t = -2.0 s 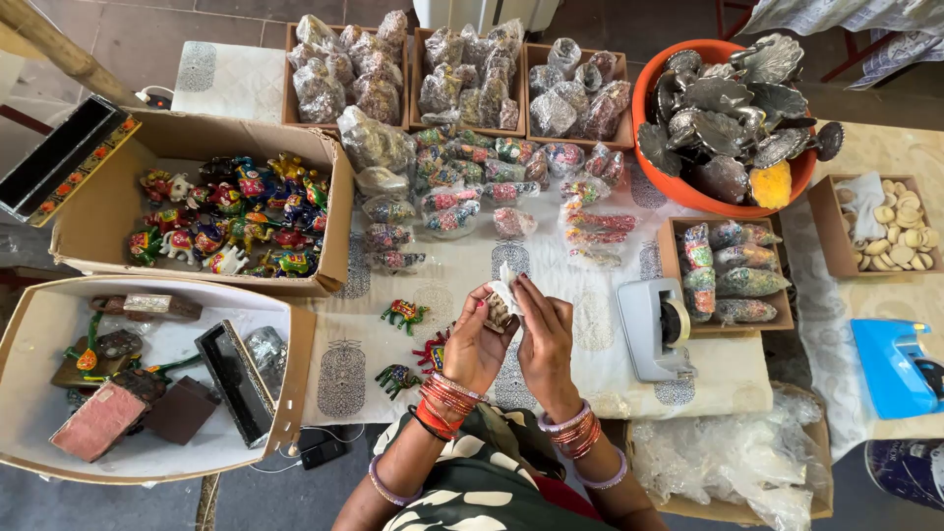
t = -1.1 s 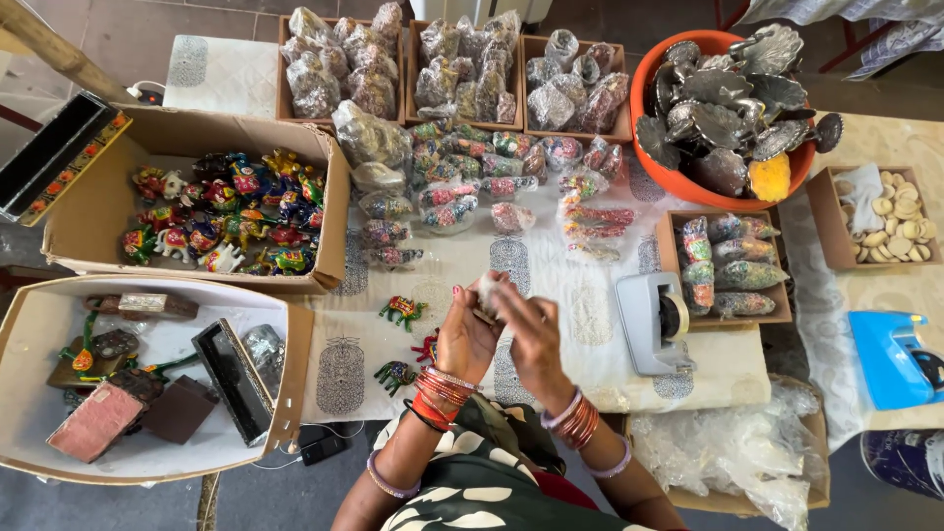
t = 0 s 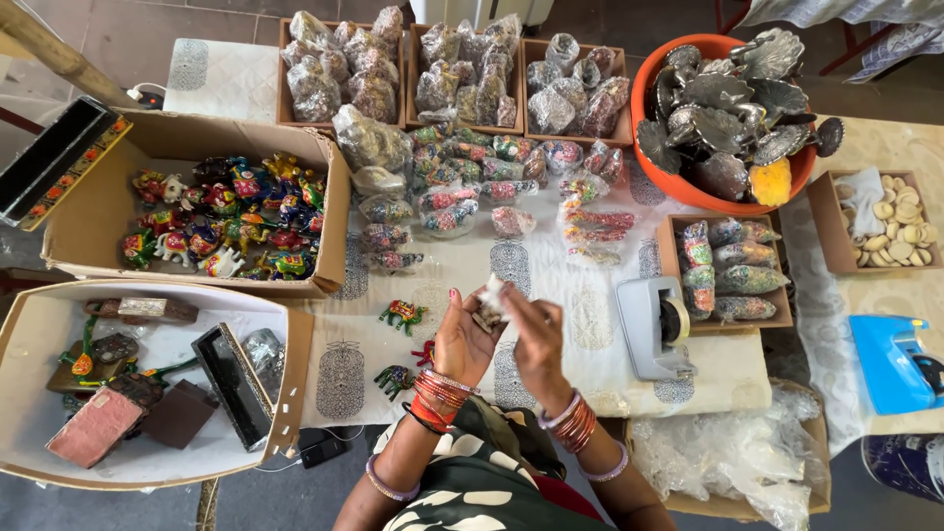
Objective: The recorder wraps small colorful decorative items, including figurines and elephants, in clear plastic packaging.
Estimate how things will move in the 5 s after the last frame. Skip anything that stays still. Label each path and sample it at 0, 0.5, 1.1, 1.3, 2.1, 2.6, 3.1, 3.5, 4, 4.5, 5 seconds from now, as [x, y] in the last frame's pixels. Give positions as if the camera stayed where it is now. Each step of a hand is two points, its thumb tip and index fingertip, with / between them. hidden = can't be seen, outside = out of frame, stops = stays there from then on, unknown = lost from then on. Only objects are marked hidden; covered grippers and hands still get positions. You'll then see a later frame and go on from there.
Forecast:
small beige carved figurine: [487, 314] [492, 305] [463, 307] [455, 299] [477, 308] [458, 298] [474, 310] [477, 305] [468, 310] [467, 312] [460, 318]
white wiping cloth: [493, 294] [533, 281] [470, 300] [468, 340] [552, 302] stops
left hand: [450, 292]/[495, 284] [483, 307]/[490, 281] [450, 298]/[480, 282] [437, 292]/[464, 277] [474, 312]/[465, 290] [455, 307]/[450, 290] [453, 324]/[456, 303] [447, 333]/[456, 318] [440, 334]/[450, 321] [441, 338]/[450, 328] [438, 344]/[444, 333]
right hand: [524, 316]/[505, 296] [543, 304]/[545, 276] [483, 341]/[473, 311] [481, 362]/[468, 342] [552, 352]/[559, 330] [609, 438]/[611, 425] [642, 460]/[654, 450] [607, 457]/[627, 439] [612, 468]/[640, 451] [553, 512]/[566, 497] outside

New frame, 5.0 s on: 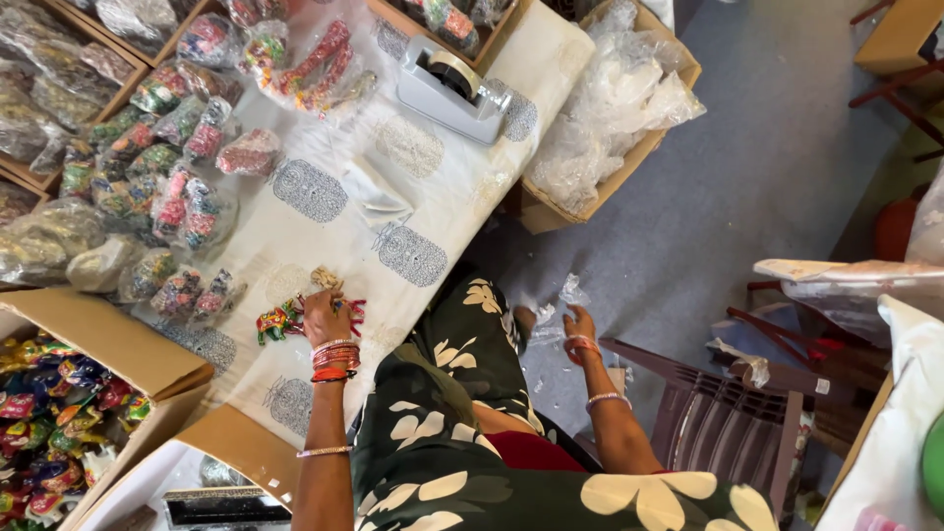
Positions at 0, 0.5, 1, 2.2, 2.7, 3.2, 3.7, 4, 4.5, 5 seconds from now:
small beige carved figurine: [326, 280] [335, 282] [333, 285] [312, 277] [320, 284] [346, 263] stops
left hand: [344, 307]/[337, 296] [350, 302]/[342, 288] [348, 309]/[345, 294] [325, 305]/[322, 288] [336, 308]/[332, 291] [350, 304]/[348, 290] [411, 251]/[413, 241] [505, 195]/[509, 182] [585, 169]/[586, 133] [536, 214]/[535, 210]
right hand: [566, 314]/[573, 304] [567, 398]/[585, 388] [582, 410]/[596, 398] [526, 397]/[522, 387] [573, 313]/[569, 305] [580, 193]/[578, 172] [580, 183]/[577, 172] [610, 102]/[604, 96] [608, 116]/[605, 111] [667, 77]/[664, 75]

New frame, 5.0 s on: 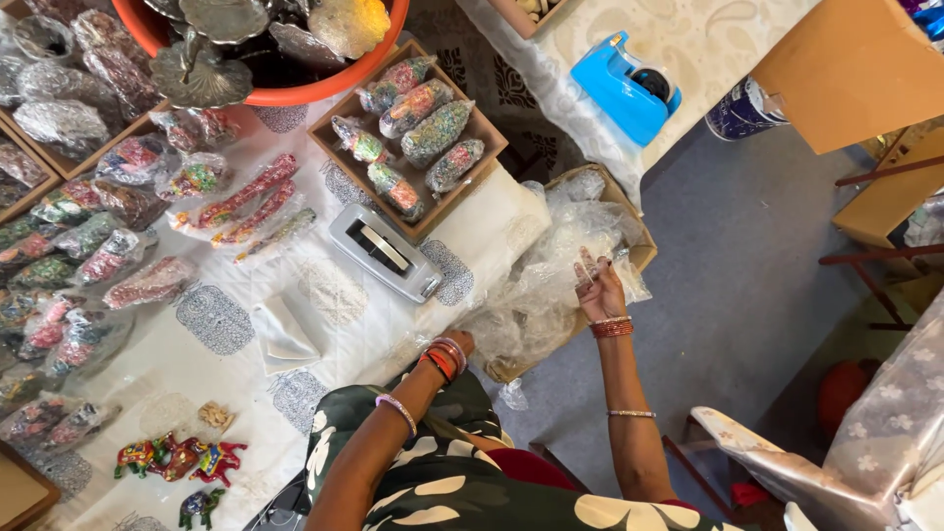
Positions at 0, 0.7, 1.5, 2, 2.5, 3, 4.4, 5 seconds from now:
clear bubble wrap sheet: hidden hidden hidden hidden hidden hidden [527, 287] [471, 271]
left hand: [463, 349]/[463, 343] [458, 349]/[456, 324] [462, 340]/[463, 336] [461, 339]/[469, 332] [460, 337]/[465, 334] [462, 334]/[484, 315] [517, 309]/[537, 266] [462, 255]/[471, 237]
right hand: [600, 262]/[598, 259] [615, 248]/[619, 240] [576, 273]/[578, 249] [560, 262]/[561, 253] [558, 266]/[555, 262] [550, 285]/[547, 289] [535, 300]/[529, 296] [506, 314]/[512, 302]

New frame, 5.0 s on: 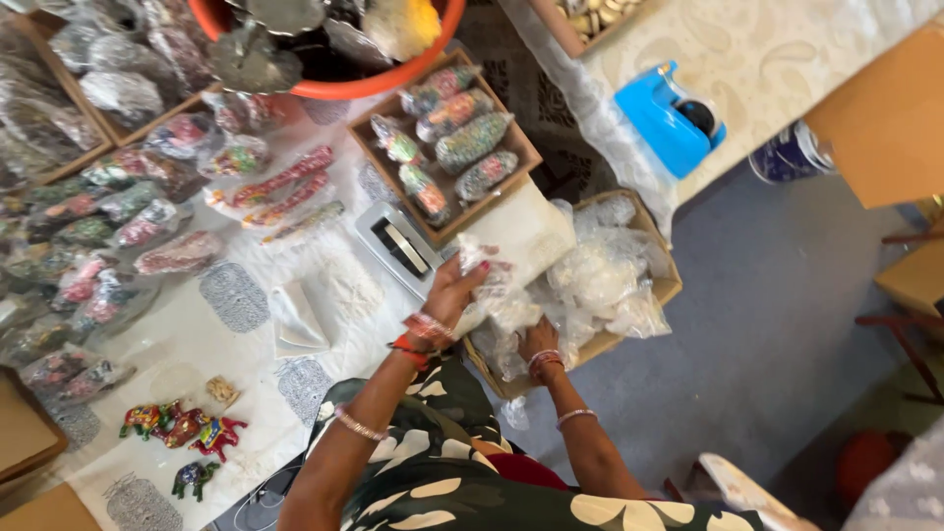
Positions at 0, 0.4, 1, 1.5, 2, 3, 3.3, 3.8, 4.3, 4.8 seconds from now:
clear bubble wrap sheet: [491, 283] [365, 315] [163, 371] outside outside [76, 384] [76, 394] [105, 348] [92, 352] [200, 308]
left hand: [484, 266]/[496, 249] [308, 307]/[351, 268] [117, 404]/[120, 365] outside outside [7, 425]/outside [10, 422]/outside [13, 377]/[16, 382] [18, 368]/[11, 363] [105, 318]/[107, 316]
right hand: [518, 331]/[525, 320] [510, 287]/[510, 276] [199, 366]/[203, 345] outside/[5, 415] [27, 387]/[19, 362] [133, 324]/[138, 312] [118, 379]/[100, 333] [171, 302]/[164, 289] [135, 333]/[121, 294] [239, 241]/[238, 241]

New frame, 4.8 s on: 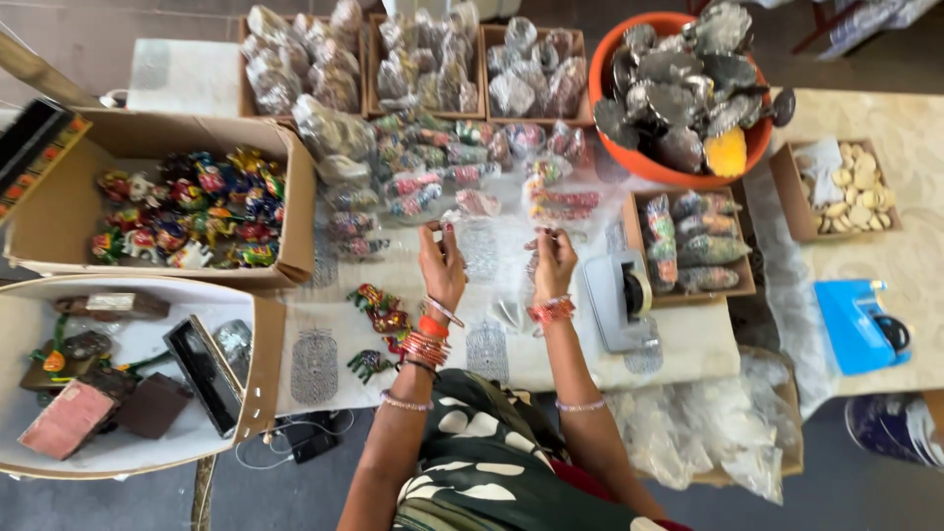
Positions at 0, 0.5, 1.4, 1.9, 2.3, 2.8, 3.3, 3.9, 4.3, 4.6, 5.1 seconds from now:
small beige carved figurine: hidden hidden [429, 308] [434, 296] [428, 286] [445, 272] [480, 287] [496, 291] [496, 283] [480, 292] [459, 302]
clear bubble wrap sheet: [494, 258] [446, 284] [453, 299] [437, 269] [428, 262] [445, 269] [478, 269] [488, 288] [473, 280] [469, 282] [472, 291]
left hand: [451, 229]/[447, 229] [409, 270]/[403, 273] [441, 317]/[406, 280] [429, 286]/[432, 282] [405, 281]/[429, 266] [438, 282]/[450, 262] [468, 296]/[468, 286] [431, 287]/[401, 280] [473, 312]/[473, 283] [465, 313]/[464, 271] [470, 311]/[451, 271]
right hand: [544, 231]/[539, 231] [486, 277]/[488, 273] [475, 296]/[477, 288] [471, 254]/[474, 248] [449, 244]/[452, 242] [486, 250]/[488, 244] [499, 296]/[509, 265] [502, 297]/[509, 277] [494, 291]/[500, 278] [492, 299]/[491, 283] [505, 283]/[490, 291]

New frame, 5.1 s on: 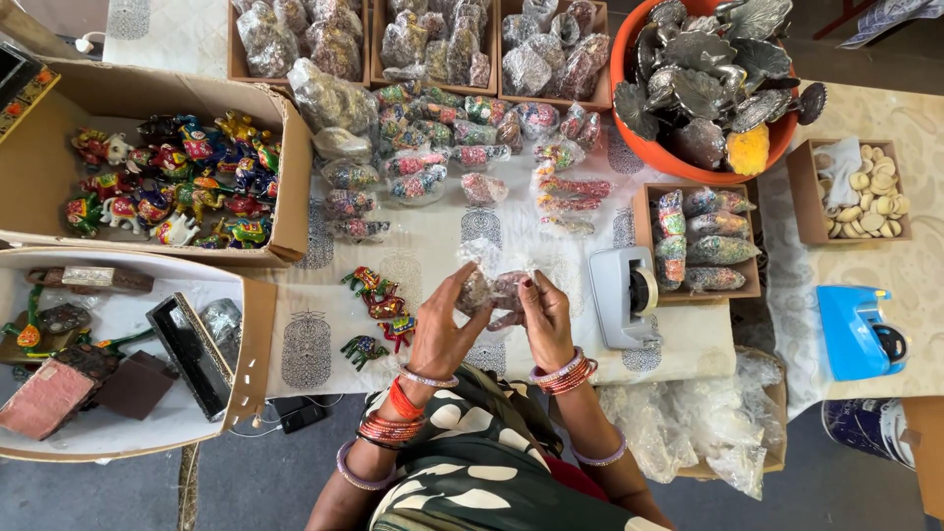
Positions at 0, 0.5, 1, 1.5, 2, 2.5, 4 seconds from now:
small beige carved figurine: [476, 294] [462, 295] [479, 293] [479, 289] [481, 300] [491, 296] [511, 290]
clear bubble wrap sheet: [491, 283] [486, 275] [494, 281] [502, 277] [507, 270] [514, 270] [519, 278]
left hand: [488, 305]/[472, 262] [445, 284]/[467, 258] [459, 292]/[481, 270] [487, 304]/[487, 267] [495, 314]/[479, 292] [502, 324]/[492, 264] [499, 323]/[494, 265]
right hand: [526, 277]/[509, 283] [549, 279]/[536, 268] [528, 285]/[518, 283] [513, 296]/[525, 267] [493, 301]/[551, 239] [533, 275]/[580, 228] [516, 325]/[558, 268]

